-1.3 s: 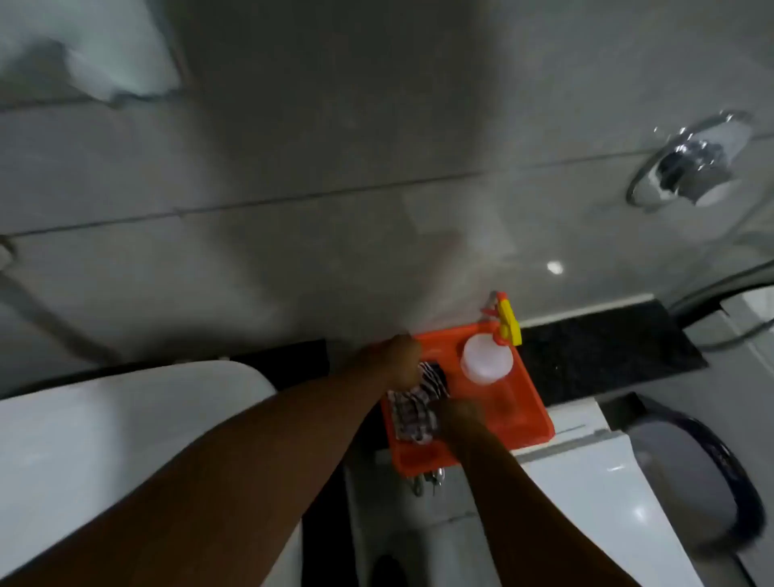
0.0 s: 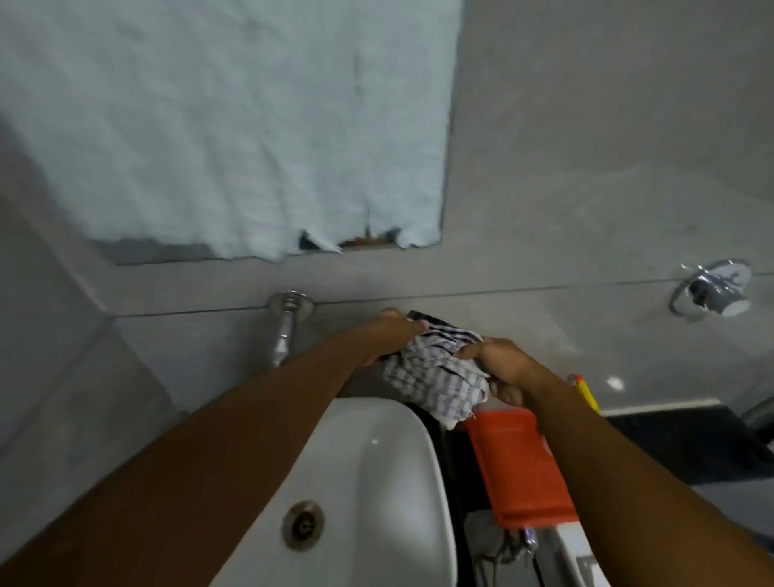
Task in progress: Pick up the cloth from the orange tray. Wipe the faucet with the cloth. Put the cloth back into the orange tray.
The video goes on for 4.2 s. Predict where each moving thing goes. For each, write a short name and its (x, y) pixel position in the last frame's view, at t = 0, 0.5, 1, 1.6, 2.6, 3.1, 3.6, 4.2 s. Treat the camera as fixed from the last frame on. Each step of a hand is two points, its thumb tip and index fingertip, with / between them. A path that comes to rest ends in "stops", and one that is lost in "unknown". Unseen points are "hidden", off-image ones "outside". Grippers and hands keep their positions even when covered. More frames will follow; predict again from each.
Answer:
striped checked cloth: (435, 369) (286, 335) (307, 318) (293, 322) (304, 358) (306, 338) (296, 410) (343, 452)
left hand: (429, 321)/(416, 340) (248, 298)/(230, 311) (297, 304)/(297, 318) (296, 301)/(308, 309) (296, 357)/(283, 357) (304, 312)/(297, 326) (324, 401)/(289, 387) (311, 447)/(338, 435)
right hand: (454, 364)/(452, 358) (309, 319)/(316, 306) (358, 285)/(354, 264) (357, 303)/(358, 263) (358, 302)/(363, 261) (360, 302)/(364, 261) (329, 332)/(352, 287) (353, 423)/(351, 416)

